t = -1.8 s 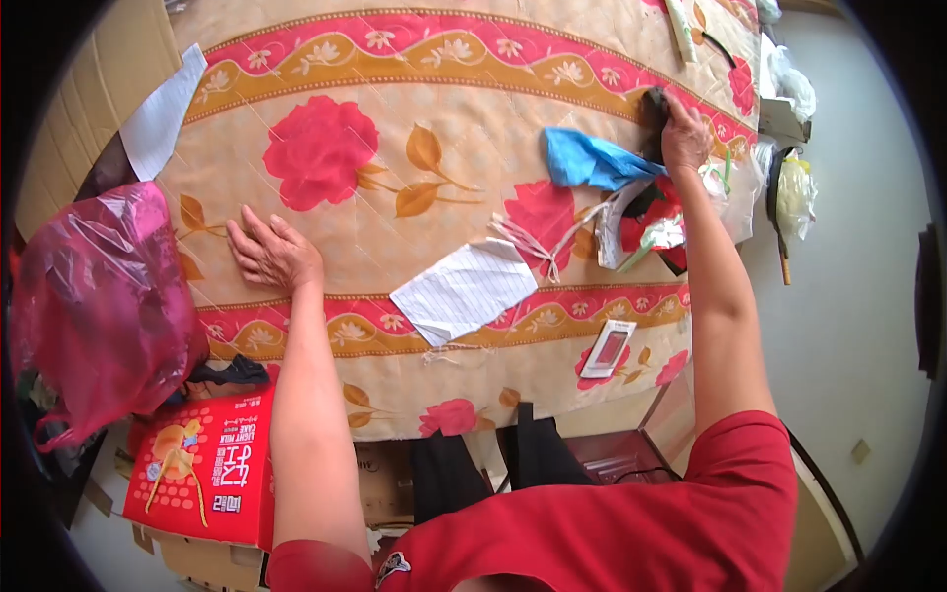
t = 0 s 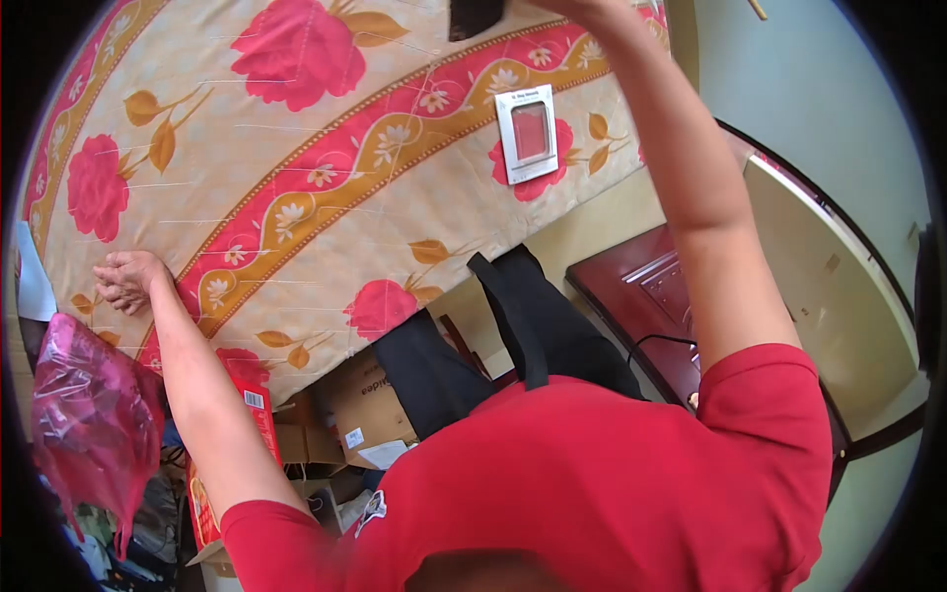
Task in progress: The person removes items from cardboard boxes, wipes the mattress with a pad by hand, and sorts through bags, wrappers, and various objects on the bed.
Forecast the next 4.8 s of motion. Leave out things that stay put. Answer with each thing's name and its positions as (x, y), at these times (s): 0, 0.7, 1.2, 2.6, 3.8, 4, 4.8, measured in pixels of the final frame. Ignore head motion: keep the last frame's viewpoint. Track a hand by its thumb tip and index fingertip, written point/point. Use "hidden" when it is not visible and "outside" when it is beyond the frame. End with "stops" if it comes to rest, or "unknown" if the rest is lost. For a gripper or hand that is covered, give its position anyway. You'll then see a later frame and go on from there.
black-edged brown wiping pad: (475, 18) (647, 99) (640, 15) outside (438, 2) stops
flat white package with window: (528, 133) (526, 115) (503, 125) (427, 409) (334, 324) stops
thin white string: hidden (487, 153) (487, 153) hidden hidden hidden (351, 366)
left hand: (109, 254)/(97, 267) (570, 150)/(538, 95) (528, 159)/(512, 98) (451, 399)/(407, 421) (338, 359)/(345, 362) (333, 344)/(342, 354) (365, 355)/(366, 346)
right hand: outside (637, 111)/(650, 100) (658, 11)/outside outside (390, 420)/(397, 408) (352, 405)/(370, 403) outside

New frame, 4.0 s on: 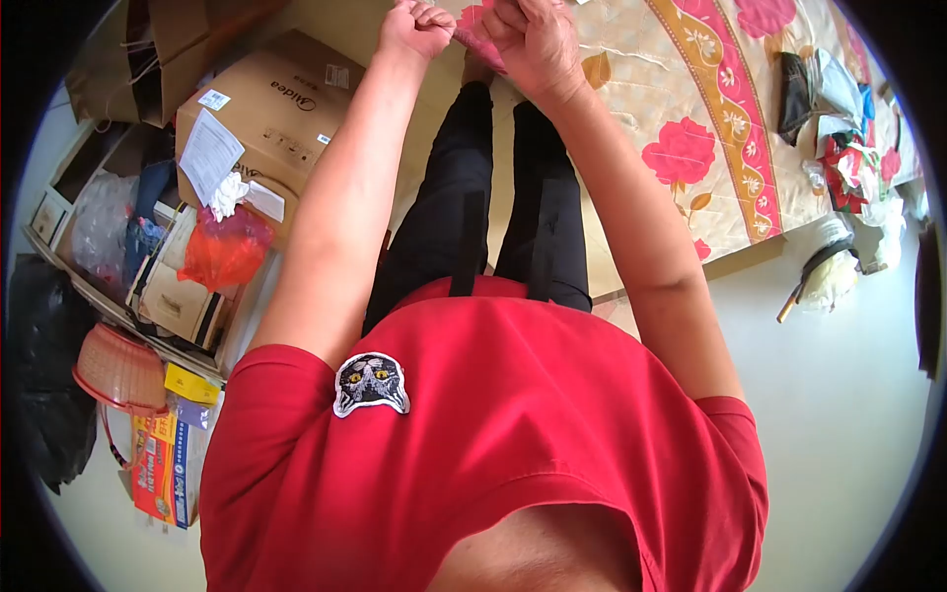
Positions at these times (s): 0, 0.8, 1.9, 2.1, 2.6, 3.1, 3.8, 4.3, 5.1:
black-edged brown wiping pad: (793, 95) (793, 95) (793, 95) (793, 95) (793, 95) (851, 155) outside (683, 231) (745, 83)
flat white package with window: outside outside outside outside (842, 59) (853, 69) stops
left hand: outside/(406, 3) (438, 23)/(435, 27) (436, 147)/(439, 140) (433, 146)/(435, 137) (435, 148)/(437, 141) (440, 151)/(442, 144) (426, 164)/(429, 158) (428, 170)/(431, 164) (438, 170)/(439, 164)
right hand: outside/(498, 8) (878, 190)/(879, 166) outside (618, 9)/outside (819, 61)/(851, 89) (846, 173)/(848, 166) outside (659, 228)/(658, 219) (718, 85)/(721, 86)

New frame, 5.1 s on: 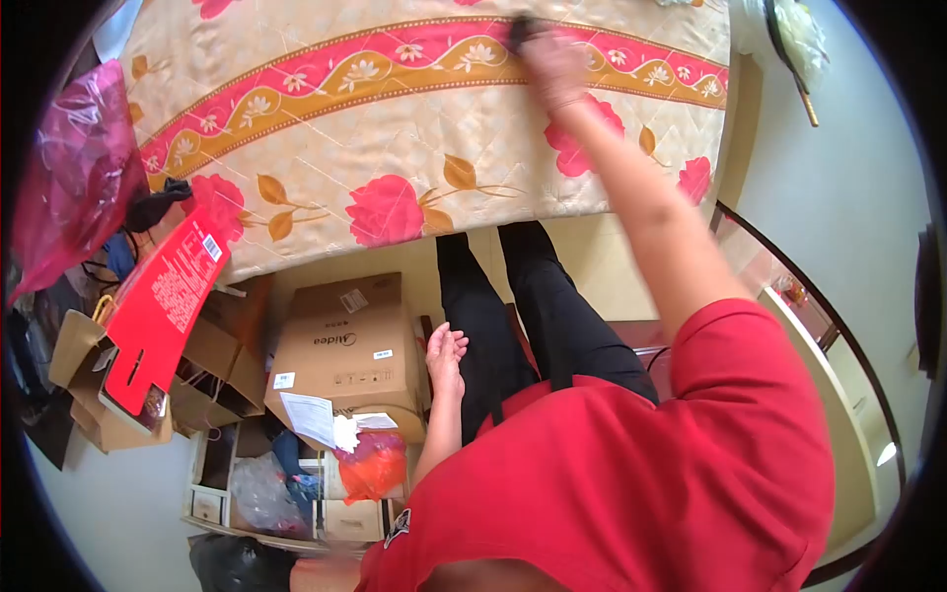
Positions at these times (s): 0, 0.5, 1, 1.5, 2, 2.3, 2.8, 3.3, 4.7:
black-edged brown wiping pad: (527, 36) (553, 137) (733, 78) (744, 329) (763, 338) (780, 318) (795, 299) (827, 245) (789, 50)
thin white string: hidden hidden hidden (748, 236) (737, 317) (762, 305) (790, 290) (806, 237) hidden
left hand: (448, 332)/(448, 325) (452, 300)/(448, 289) unknown
right hand: (522, 64)/(523, 63) (556, 164)/(551, 159) (722, 86)/(722, 83) (735, 312)/(735, 306) (760, 324)/(759, 316) (767, 325)/(765, 318) (799, 298)/(792, 291) (832, 240)/(824, 234) unknown

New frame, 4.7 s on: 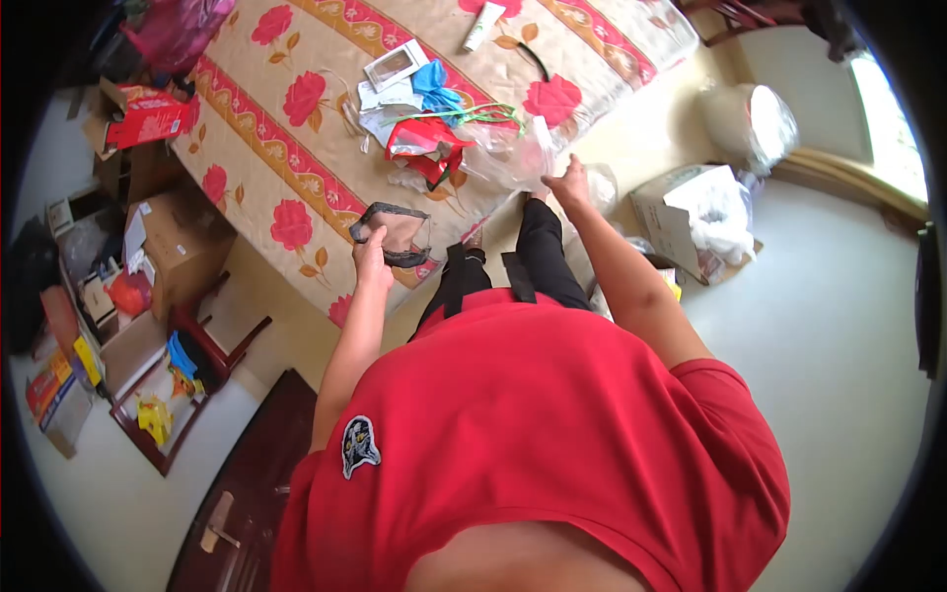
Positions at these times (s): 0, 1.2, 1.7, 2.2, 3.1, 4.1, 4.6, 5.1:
black-edged brown wiping pad: (394, 234) (434, 215) stops
large clear zip bag: (511, 155) (438, 120) (441, 165) (468, 166) (491, 124) (501, 155) (505, 118) (476, 137)
left hand: (386, 225)/(381, 219) (365, 136)/(374, 123) (381, 172)/(356, 165) (383, 173)/(381, 152) (410, 162)/(402, 156) (443, 148)/(441, 140) (385, 150)/(387, 152) (332, 150)/(336, 150)
right hand: (540, 180)/(569, 159) (612, 87)/(589, 88) (507, 137)/(499, 135) (548, 93)/(538, 92) (586, 73)/(571, 74) (555, 118)/(535, 117) (606, 49)/(594, 56) (568, 57)/(557, 64)

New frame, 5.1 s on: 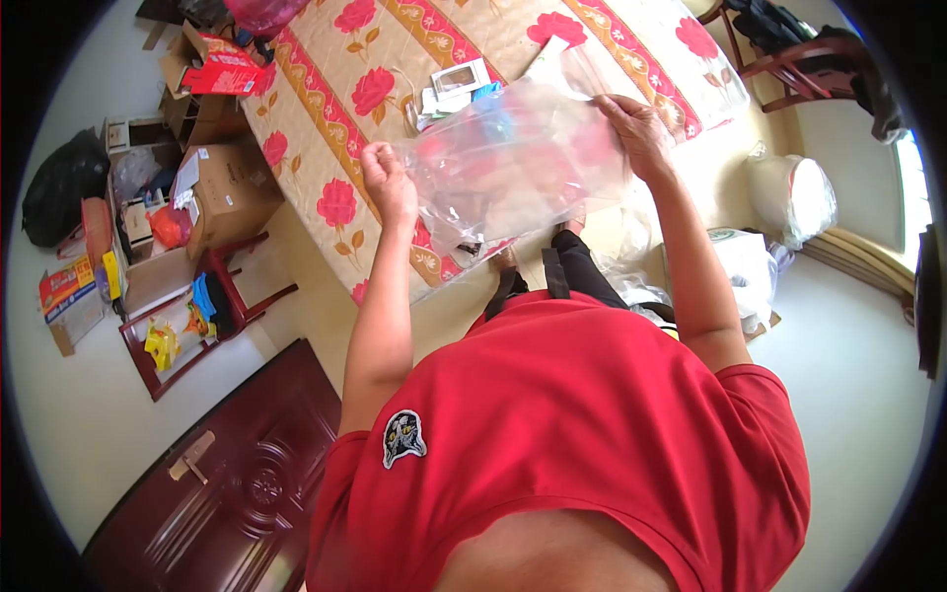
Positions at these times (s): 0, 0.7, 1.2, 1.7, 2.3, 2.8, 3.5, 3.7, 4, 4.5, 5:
large clear zip bag: (511, 160) (550, 110) (512, 156) (514, 173) (496, 184) (486, 178) (494, 160) (483, 147) (483, 129) (518, 106) (547, 57)
left hand: (383, 146)/(387, 146) (426, 162)/(428, 166) (517, 179)/(501, 155) (514, 187)/(502, 171) (466, 169)/(476, 170) (451, 167)/(458, 169) (443, 161)/(449, 158) (447, 156)/(448, 153) (431, 128)/(427, 127) (494, 95)/(489, 97) (435, 101)/(441, 95)
right hand: (600, 101)/(591, 106) (562, 134)/(554, 119) (532, 162)/(526, 150) (504, 182)/(514, 163) (507, 182)/(509, 148) (508, 182)/(506, 149) (545, 164)/(539, 132) (518, 172)/(525, 128) (563, 186)/(557, 180) (600, 209)/(608, 167) (577, 93)/(562, 77)

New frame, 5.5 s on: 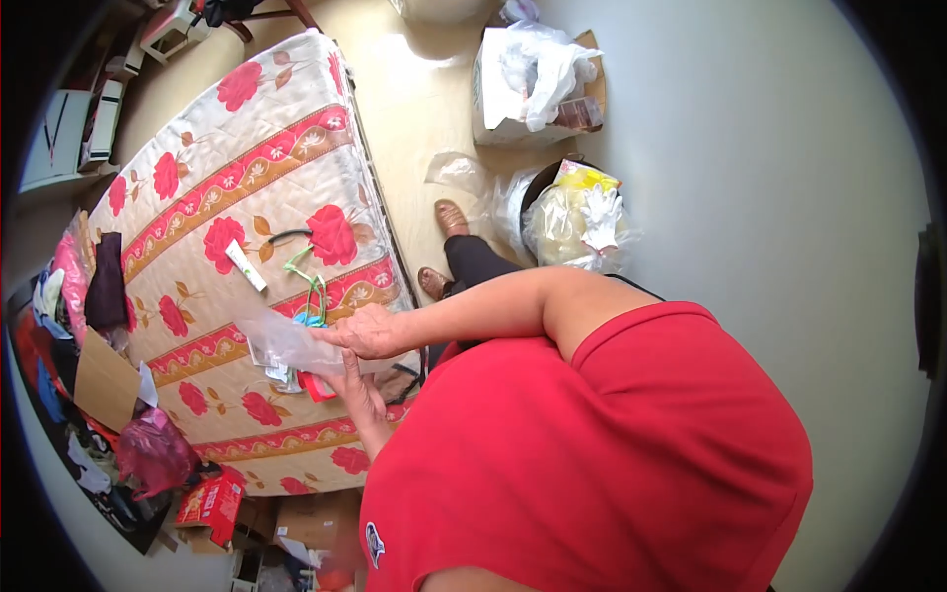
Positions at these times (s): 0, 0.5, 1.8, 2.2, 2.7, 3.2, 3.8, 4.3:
large clear zip bag: (293, 343) (354, 271) (396, 230) (395, 167) (594, 78) (557, 81) (502, 64) hidden
small clear plastic bag: (456, 172) (456, 172) (400, 183) (387, 166) (592, 89) (560, 92) (508, 64) hidden
left hand: (342, 350)/(324, 345) (366, 255)/(373, 248) (404, 225)/(413, 226) (423, 168)/(431, 168) (432, 116)/(423, 123) (428, 159)/(419, 167) (407, 265)/(403, 265) (400, 367)/(399, 380)
right hand: (348, 348)/(325, 338) (414, 219)/(405, 214) (429, 160)/(431, 161) (431, 178)/(419, 160) (616, 82)/(618, 85) (566, 105)/(564, 98) (507, 61)/(500, 53) (360, 229)/(352, 227)

